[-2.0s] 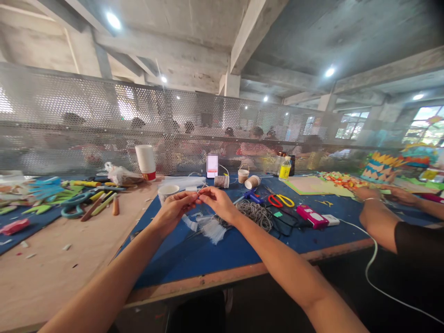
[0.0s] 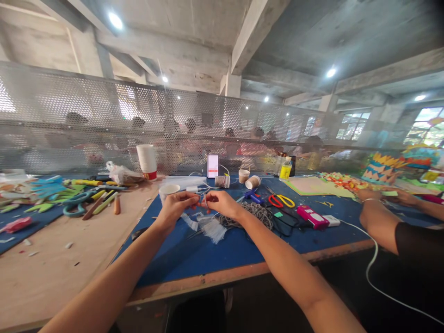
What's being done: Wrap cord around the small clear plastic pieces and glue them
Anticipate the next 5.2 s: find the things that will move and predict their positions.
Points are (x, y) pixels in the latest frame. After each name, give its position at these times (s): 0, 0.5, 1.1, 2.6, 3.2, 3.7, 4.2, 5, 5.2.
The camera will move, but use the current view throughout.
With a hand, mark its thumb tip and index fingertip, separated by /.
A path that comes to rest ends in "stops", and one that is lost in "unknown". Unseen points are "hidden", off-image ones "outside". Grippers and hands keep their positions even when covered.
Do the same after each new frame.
grey cord strand: (202, 198) (202, 197) (208, 193) (206, 201) (201, 197) (196, 194) (197, 190) (184, 184) (181, 183)
clear plastic bag: (213, 228) (213, 228) (213, 228) (212, 224) (205, 223) (197, 213) (199, 220) (192, 202) (191, 202)
left hand: (201, 198)/(200, 200) (198, 197)/(200, 195) (198, 196)/(197, 195) (206, 205)/(207, 207) (199, 196)/(200, 195) (194, 193)/(195, 192) (189, 189)/(189, 187) (178, 183)/(179, 181) (178, 183)/(179, 181)
right hand: (201, 205)/(204, 205) (200, 205)/(203, 205) (233, 174)/(231, 175) (205, 201)/(206, 202) (205, 207)/(203, 208) (206, 210)/(203, 213) (225, 204)/(225, 207) (249, 187)/(252, 184) (255, 186)/(257, 183)

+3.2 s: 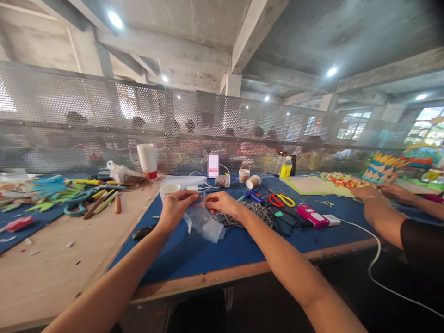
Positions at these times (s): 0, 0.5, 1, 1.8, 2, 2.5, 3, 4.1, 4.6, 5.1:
grey cord strand: (201, 196) (196, 194) (198, 189) (185, 183) (182, 182) (179, 182) (185, 192) (192, 195) (194, 194) (195, 191)
clear plastic bag: (205, 222) (197, 212) (200, 220) (193, 202) (191, 201) (187, 199) (199, 188) (233, 224) (233, 163) (237, 191)
left hand: (200, 195)/(200, 195) (195, 192)/(195, 192) (190, 188)/(190, 187) (179, 182)/(179, 181) (179, 182)/(179, 180) (176, 181)/(176, 180) (178, 186)/(175, 185) (187, 189)/(186, 188) (190, 191)/(190, 190) (194, 193)/(195, 192)
right hand: (205, 206)/(203, 208) (206, 210)/(203, 212) (225, 204)/(226, 206) (250, 187)/(252, 183) (255, 186)/(257, 183) unknown

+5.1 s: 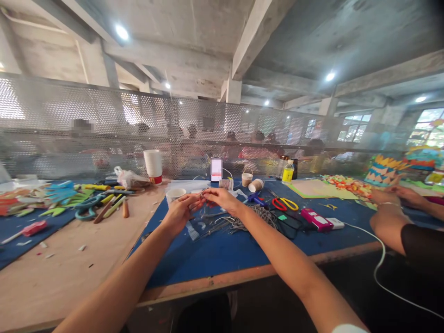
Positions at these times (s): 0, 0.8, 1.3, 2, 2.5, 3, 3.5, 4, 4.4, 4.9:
grey cord strand: (201, 195) (205, 195) (207, 197) (209, 197) (210, 199) (212, 197) (212, 199) (211, 199) (209, 203) (209, 203)
left hand: (200, 197)/(201, 196) (203, 197)/(202, 197) (206, 200)/(205, 199) (204, 200)/(208, 199) (203, 201)/(207, 200) (203, 203)/(208, 200) (206, 209)/(209, 205) stops
right hand: (203, 196)/(200, 195) (208, 194)/(205, 191) (208, 197)/(209, 198) (210, 197)/(210, 198) (213, 196)/(213, 197) (216, 194)/(215, 194) (216, 197)/(216, 197) (215, 197)/(215, 198) (211, 201)/(210, 202) (211, 202)/(210, 202)

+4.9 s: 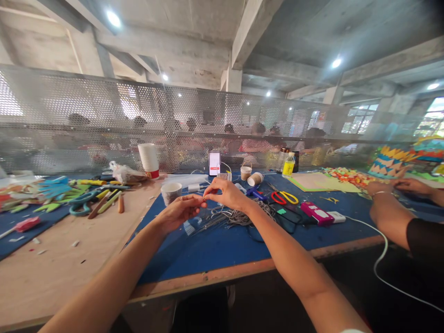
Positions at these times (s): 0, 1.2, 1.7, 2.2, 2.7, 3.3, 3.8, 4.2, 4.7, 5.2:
left hand: (203, 201)/(204, 201) (202, 201)/(203, 201) (199, 195)/(200, 194) (196, 191)/(196, 191) (196, 192)/(196, 193) (199, 193)/(199, 193) (199, 193)/(198, 193) (202, 194)/(202, 195) (208, 198)/(208, 200) (207, 199)/(208, 202)
right hand: (206, 197)/(205, 197) (207, 196)/(205, 196) (204, 189)/(200, 187) (202, 198)/(202, 199) (200, 201)/(202, 201) (204, 188)/(202, 189) (246, 187)/(249, 184) (236, 181)/(236, 185) (211, 189)/(214, 199) (213, 190)/(216, 198)

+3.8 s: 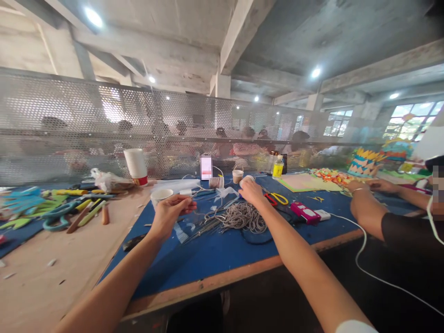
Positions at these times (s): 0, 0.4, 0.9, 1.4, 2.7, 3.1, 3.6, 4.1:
grey cord strand: (196, 209) (197, 209) (203, 202) (204, 204) (195, 206) (194, 206) stops
blue hot glue gun: (248, 196) (248, 196) (248, 196) (248, 196) (247, 190) (251, 172) (258, 163) (233, 170)
left hand: (192, 199)/(191, 199) (195, 200)/(195, 201) (201, 203)/(201, 205) (200, 205)/(201, 207) (192, 198)/(191, 199) (189, 197)/(188, 198) stops
right hand: (238, 190)/(241, 187) (228, 185)/(229, 189) (204, 195)/(207, 204) (207, 196)/(209, 203) (249, 192)/(251, 189) (255, 177)/(258, 174) (259, 171)/(264, 165) (223, 182)/(220, 183)

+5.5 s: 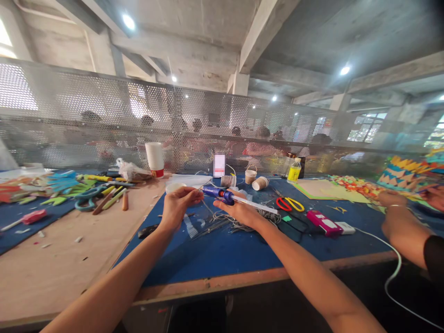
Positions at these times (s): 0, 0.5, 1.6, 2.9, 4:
blue hot glue gun: (222, 195) (223, 195) (223, 195) (245, 174) (276, 192)
right hand: (216, 202)/(221, 202) (216, 202)/(219, 202) (216, 202)/(219, 202) (239, 181)/(241, 180) (279, 196)/(283, 194)

